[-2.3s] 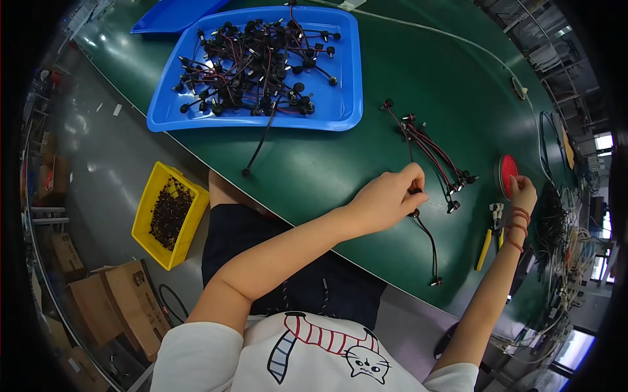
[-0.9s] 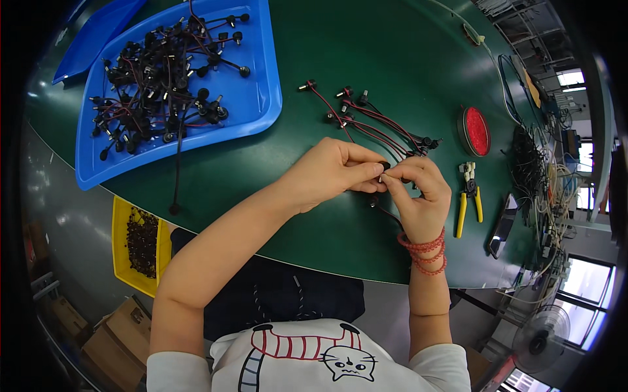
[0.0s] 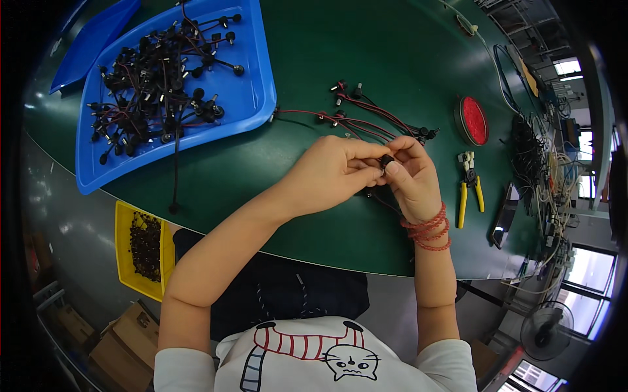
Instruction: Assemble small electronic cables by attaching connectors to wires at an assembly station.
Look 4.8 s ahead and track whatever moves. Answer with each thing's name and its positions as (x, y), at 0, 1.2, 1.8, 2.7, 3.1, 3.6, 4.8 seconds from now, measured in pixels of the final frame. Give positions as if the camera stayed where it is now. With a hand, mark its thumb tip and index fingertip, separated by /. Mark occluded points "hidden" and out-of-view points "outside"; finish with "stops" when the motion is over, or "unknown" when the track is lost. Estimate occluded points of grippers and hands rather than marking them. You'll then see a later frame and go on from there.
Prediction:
red-black cable with plugs: (334, 120) (360, 127) (380, 125) (385, 123) stops
red-black cable with plugs: (177, 162) (177, 162) (175, 159) (360, 177) (354, 173) (363, 173) (334, 173)
left hand: (380, 170)/(389, 155) (371, 198)/(380, 161) (184, 207)/(175, 193) (307, 182)/(314, 170) (303, 173)/(312, 160) (309, 169)/(321, 157) (311, 165)/(325, 159)
right hand: (387, 164)/(391, 147) (417, 153)/(419, 134) (427, 146)/(428, 130) (484, 123)/(485, 120) (474, 117)/(477, 118) (451, 125)/(448, 111) (329, 176)/(330, 167)

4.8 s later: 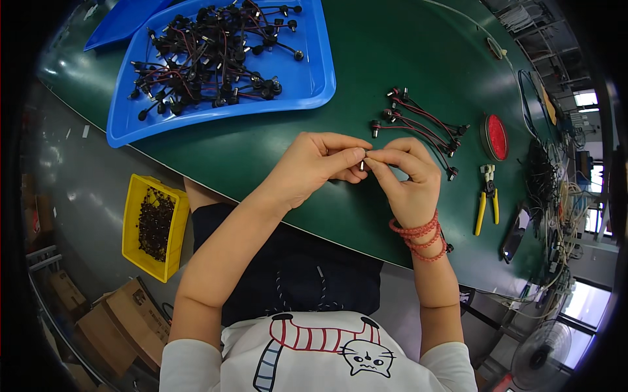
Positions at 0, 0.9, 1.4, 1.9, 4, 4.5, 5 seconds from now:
red-black cable with plugs: (378, 162) (374, 156) (361, 153) (336, 132) hidden (346, 138) (345, 138)
left hand: (358, 151)/(369, 148) (326, 144)/(333, 136) (405, 180)/(393, 168) (365, 183)/(374, 171) unknown
right hand: (372, 164)/(375, 155) (457, 135)/(454, 120) (489, 128)/(492, 127) (499, 134)/(501, 132) (405, 139)/(406, 136) (421, 165)/(421, 154) (409, 181)/(413, 176)

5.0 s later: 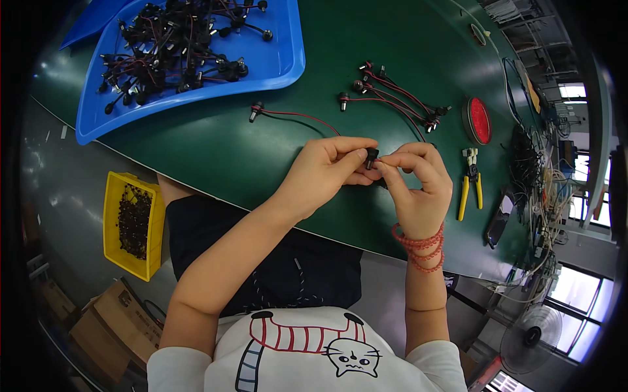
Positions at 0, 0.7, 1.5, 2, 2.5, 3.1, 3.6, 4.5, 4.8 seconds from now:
red-black cable with plugs: (314, 119) (313, 119) (312, 119) (313, 136) (320, 149) (413, 82) (412, 92) hidden hidden
red-black cable with plugs: (414, 202) (414, 202) (414, 202) (414, 202) (414, 202) (414, 202) (411, 204) (401, 93) hidden
left hand: (364, 152)/(375, 146) (366, 148)/(379, 145) (368, 155)/(380, 146) (372, 198)/(391, 169) (374, 208)/(392, 182) (358, 206)/(372, 190) (381, 196)/(377, 185) (330, 161)/(342, 142) (297, 182)/(302, 169)

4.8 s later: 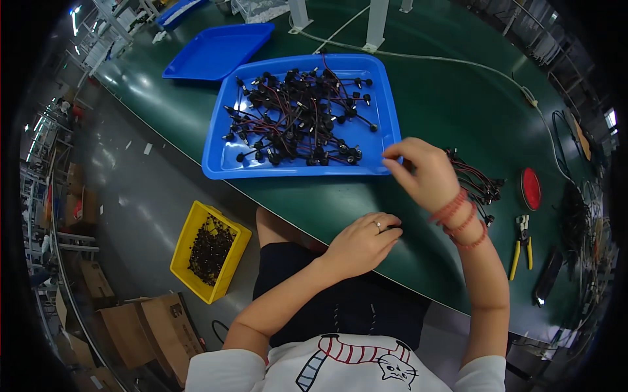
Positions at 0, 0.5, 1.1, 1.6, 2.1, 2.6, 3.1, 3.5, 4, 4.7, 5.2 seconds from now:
red-black cable with plugs: (343, 99) (335, 100) (427, 209) (418, 243) (417, 237) (432, 224) (430, 226) (429, 224) (430, 224) (412, 219) (396, 216)
tiny red ring: hidden hidden hidden hidden hidden hidden hidden hidden (536, 188) (416, 213) (398, 216)
left hand: (392, 243)/(397, 234) (395, 246)/(399, 238) (378, 200)/(398, 205) (392, 218)/(404, 211) (392, 234)/(401, 224) (393, 225)/(401, 213) (386, 224)/(394, 213) (386, 222)/(393, 210) (390, 225)/(396, 213) (393, 218)/(400, 209) (390, 209)/(402, 206)
right hand: (394, 162)/(395, 155) (356, 119)/(362, 114) (451, 237)/(455, 228) (446, 256)/(447, 250) (442, 252)/(441, 245) (527, 183)/(530, 178) (527, 188)/(529, 186) (535, 185)/(536, 187) (539, 191)/(539, 190) (423, 216)/(425, 211) (406, 218)/(408, 214)

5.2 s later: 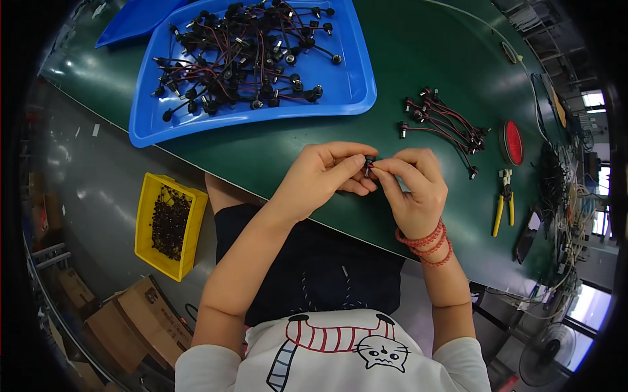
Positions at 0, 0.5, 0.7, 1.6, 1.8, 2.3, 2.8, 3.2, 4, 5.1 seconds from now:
red-black cable with plugs: (371, 167) (371, 168) (372, 170) (371, 173) (373, 175) (406, 209) (417, 221) (421, 236) (389, 164) (403, 192)
tiny red ring: (372, 167) (371, 166) (372, 167) (370, 168) (374, 171) (384, 179) (396, 188) (379, 175) (342, 151) (385, 188)
left hand: (361, 157)/(375, 153) (364, 157)/(377, 155) (365, 158)/(377, 155) (366, 159)/(374, 155) (367, 160)/(375, 155) (370, 169)/(381, 163) (390, 199)/(400, 179) (389, 227)/(412, 191) (345, 173)/(352, 144) (371, 201)/(387, 171)
right hand: (382, 168)/(385, 164) (382, 170)/(384, 164) (382, 170)/(384, 164) (380, 168)/(384, 166) (378, 170)/(384, 169) (385, 168)/(381, 157) (406, 185)/(387, 172) (412, 205)/(386, 198) (402, 170)/(396, 165) (403, 194)/(405, 187)

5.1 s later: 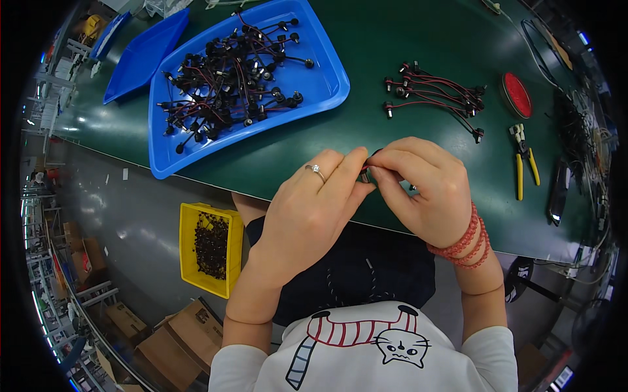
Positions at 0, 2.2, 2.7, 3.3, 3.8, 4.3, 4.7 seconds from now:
red-black cable with plugs: (385, 169) (334, 142) (338, 158) (326, 163) (331, 154) (343, 147) (365, 152)
left hand: (359, 184)/(361, 152) (399, 174)/(407, 166) (402, 176)/(409, 167) (396, 175)/(404, 161) (392, 171)/(398, 178) (404, 174)/(398, 183) (417, 182)/(411, 187)

